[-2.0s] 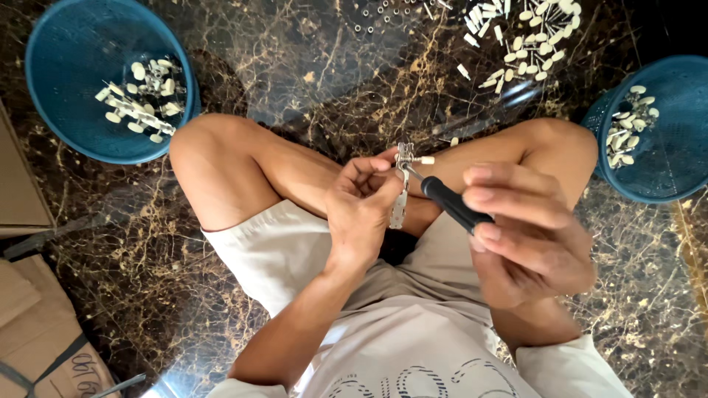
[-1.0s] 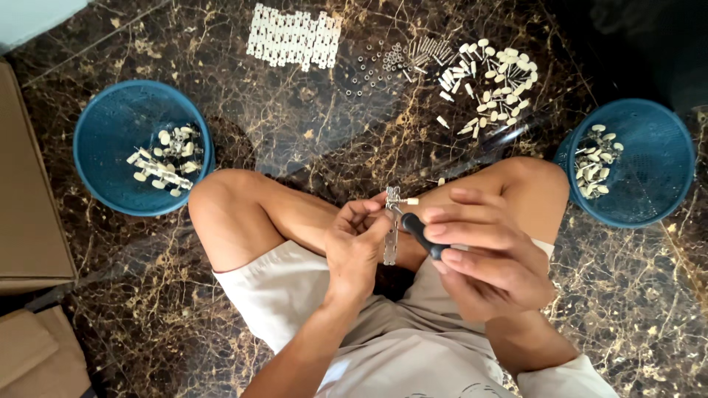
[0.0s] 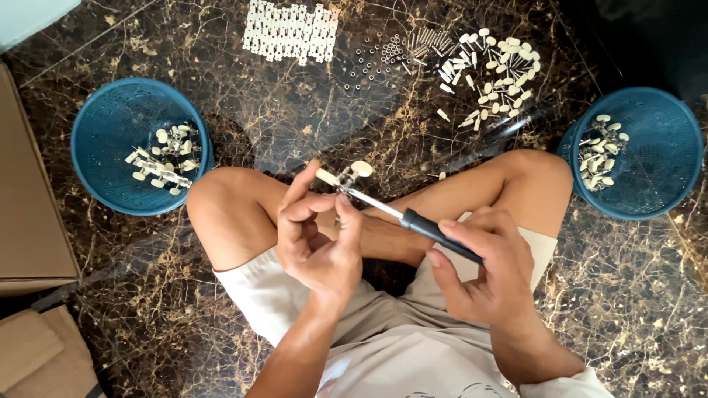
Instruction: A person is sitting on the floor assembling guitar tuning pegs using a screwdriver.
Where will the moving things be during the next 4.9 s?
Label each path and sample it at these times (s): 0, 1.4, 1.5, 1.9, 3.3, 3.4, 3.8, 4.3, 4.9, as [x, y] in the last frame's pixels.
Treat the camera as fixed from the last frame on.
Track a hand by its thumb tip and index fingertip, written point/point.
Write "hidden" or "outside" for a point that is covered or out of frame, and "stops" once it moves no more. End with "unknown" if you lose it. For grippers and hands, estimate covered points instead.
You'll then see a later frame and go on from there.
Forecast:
black-handled screwdriver: [416, 221] [432, 218] [428, 219] [433, 215] [436, 212] [438, 211] [430, 215] [437, 218] [432, 215]
metal tuner plate assembly: [344, 188] [354, 200] [353, 201] [358, 199] [366, 196] stops
left hand: [343, 194]/[331, 204] [341, 189]/[343, 166] [323, 184]/[344, 173] [330, 181]/[337, 174] [344, 181]/[341, 178] [345, 181]/[343, 178] [346, 183]/[343, 179] [358, 183]/[339, 176] [358, 184]/[342, 177]
right hand: [432, 248]/[441, 223] [451, 228]/[454, 214] [438, 228]/[437, 215] [428, 223]/[416, 210] [447, 228]/[388, 202] [443, 229]/[390, 201] [441, 228]/[395, 200] [451, 230]/[388, 201] [446, 224]/[398, 199]

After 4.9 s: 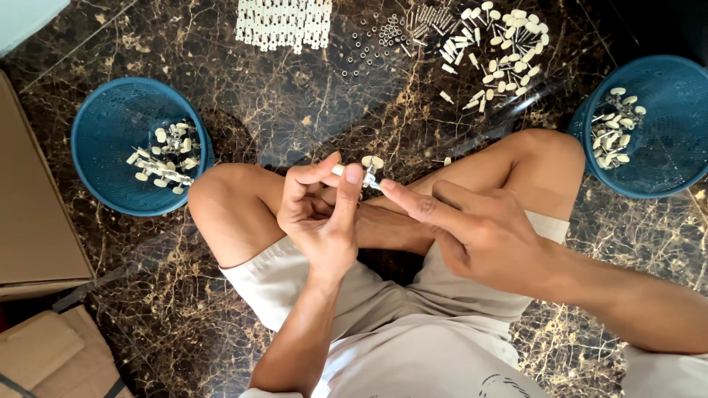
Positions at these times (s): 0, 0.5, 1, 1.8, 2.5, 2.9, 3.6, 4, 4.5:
black-handled screwdriver: [426, 203] [428, 205] [433, 205] [432, 139] [429, 132] [432, 137] stops
metal tuner plate assembly: [365, 184] [367, 185] [362, 181] [354, 179] [360, 185] [340, 189] [359, 187] [362, 150] [366, 148]
left hand: [353, 172]/[336, 167] [356, 176]/[339, 169] [344, 168]/[334, 160] [341, 163]/[357, 150] [353, 168]/[363, 170] [339, 185]/[350, 186] [363, 194]/[366, 192] [364, 157]/[365, 152] [368, 156]/[368, 148]
right hand: [446, 210]/[394, 187] [432, 218]/[391, 188] [419, 214]/[390, 178] [426, 141]/[423, 138] [420, 142]/[423, 137] [465, 105]/[467, 99] [462, 72]/[467, 65] [508, 40]/[511, 28] [469, 20]/[469, 12]

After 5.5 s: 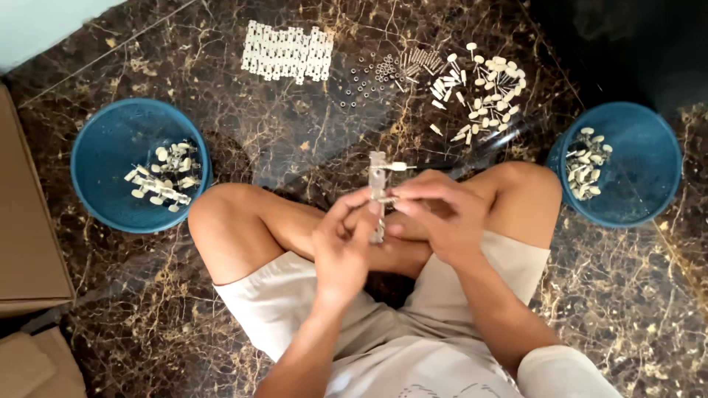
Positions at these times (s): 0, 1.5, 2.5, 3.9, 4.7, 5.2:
metal tuner plate assembly: [377, 197] [399, 227] [425, 251] [449, 270] [443, 270] [437, 256]
tuning key with cream button: [396, 199] [415, 248] [441, 266] [463, 287] [445, 283] [438, 272]
left hand: [374, 206]/[375, 191] [395, 264]/[387, 232] [415, 290]/[407, 256] [425, 306]/[436, 273] [424, 295]/[422, 273] [420, 283]/[420, 264]
right hand: [390, 204]/[397, 191] [407, 254]/[426, 244] [424, 286]/[432, 226] [435, 305]/[467, 224] [447, 308]/[448, 277] [438, 292]/[439, 271]

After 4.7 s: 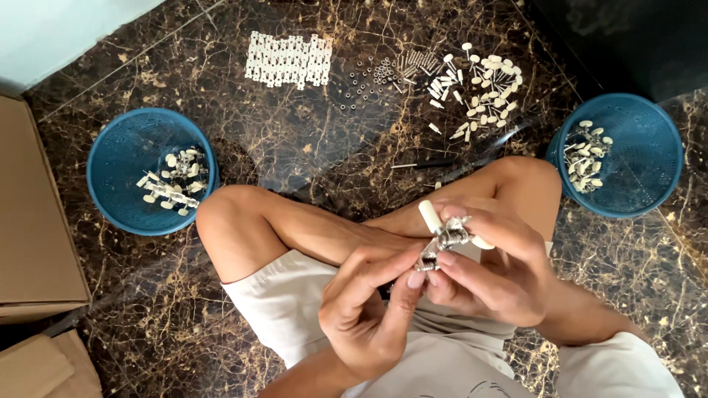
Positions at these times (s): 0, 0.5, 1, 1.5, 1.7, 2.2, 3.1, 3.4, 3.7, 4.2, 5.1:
metal tuner plate assembly: [436, 249] [430, 236] [444, 245] [421, 213] [382, 213] [339, 229] [376, 216] [377, 220] [368, 216] [363, 196] [381, 201]
tuning key with cream button: [438, 262] [431, 251] [452, 253] [436, 219] [396, 226] [353, 237] [391, 216] [391, 223] [381, 218] [373, 193] [392, 202]
left hand: [417, 273]/[415, 252] [414, 263]/[414, 244] [420, 277]/[424, 257] [408, 243]/[409, 217] [377, 237]/[375, 225] [338, 243]/[336, 234] [374, 237]/[367, 219] [378, 236]/[370, 217] [373, 227]/[367, 214] [367, 206]/[357, 196] [384, 212]/[380, 197]
right hand: [441, 286]/[441, 255] [432, 271]/[432, 249] [434, 277]/[466, 210] [422, 230]/[433, 176] [493, 149]/[504, 111] [433, 128]/[434, 113] [392, 218]/[383, 202] [391, 219]/[385, 206] [383, 211]/[376, 199] [374, 126]/[372, 118] [379, 149]/[380, 134]

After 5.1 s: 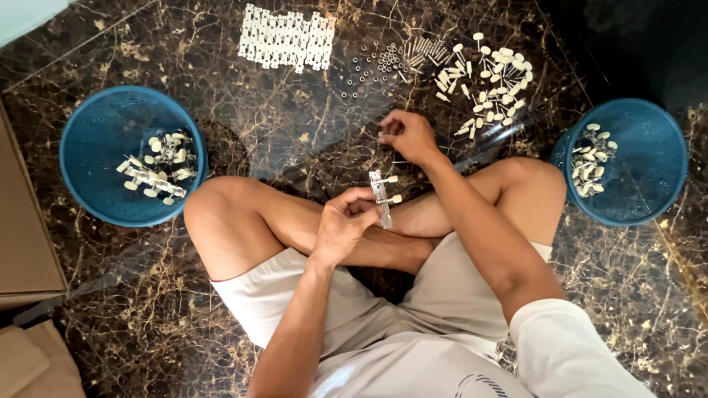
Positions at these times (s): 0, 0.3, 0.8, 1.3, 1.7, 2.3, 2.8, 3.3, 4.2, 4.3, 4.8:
metal tuner plate assembly: [381, 199] [377, 196] [372, 191] [372, 200] [394, 219] stops
tuning key with cream button: [392, 200] [387, 196] [381, 190] [382, 194] [409, 216] [415, 228] [416, 224] stops
small metal gear: [381, 135] [382, 135] [387, 127] [407, 168] [414, 233] [408, 243] [406, 241] [402, 237] stops
left hand: [382, 211]/[379, 194] [379, 208]/[377, 194] [375, 204]/[370, 191] [376, 212]/[368, 201] [398, 236]/[387, 219] [394, 247]/[389, 229] [399, 246]/[393, 227] [395, 241]/[388, 224] stops
right hand: [379, 142]/[380, 126] [378, 141]/[379, 128] [386, 129]/[389, 121] [401, 179]/[412, 165] [408, 245]/[422, 235] [408, 242]/[418, 238] [411, 239]/[413, 241] [409, 234]/[404, 240] [407, 238]/[414, 231] stops

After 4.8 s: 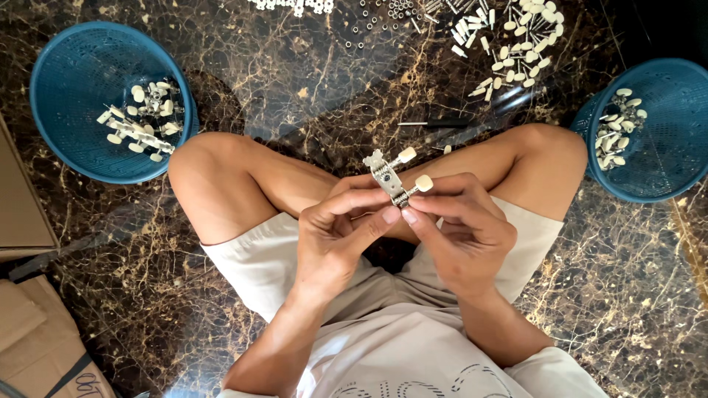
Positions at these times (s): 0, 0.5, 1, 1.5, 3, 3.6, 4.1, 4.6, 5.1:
metal tuner plate assembly: [394, 190] [396, 196] [397, 195] [403, 196] [384, 217] [404, 220] [414, 222] stops
tuning key with cream button: [415, 188] [417, 198] [416, 199] [420, 197] [401, 218] [422, 224] [427, 224] stops
small metal gear: [403, 205] [403, 212] [400, 209] [404, 206] [385, 227] [405, 232] [416, 232] stops
tiny dark screw: hidden hidden hidden hidden hidden [459, 234] [417, 233] [412, 225] [413, 226]
left hand: [393, 214]/[387, 194] [399, 219]/[390, 197] [399, 214]/[385, 189] [398, 217]/[388, 192] [383, 236]/[369, 224] [402, 243]/[387, 231] [412, 244]/[394, 235] [413, 239]/[395, 231] [415, 236]/[397, 227]
right hand: [404, 210]/[415, 201] [411, 218]/[419, 206] [400, 207]/[414, 208] [406, 215]/[413, 219] [389, 88]/[391, 90] [467, 243]/[465, 234] [429, 230]/[422, 233] [430, 222]/[417, 227] [446, 226]/[420, 232]

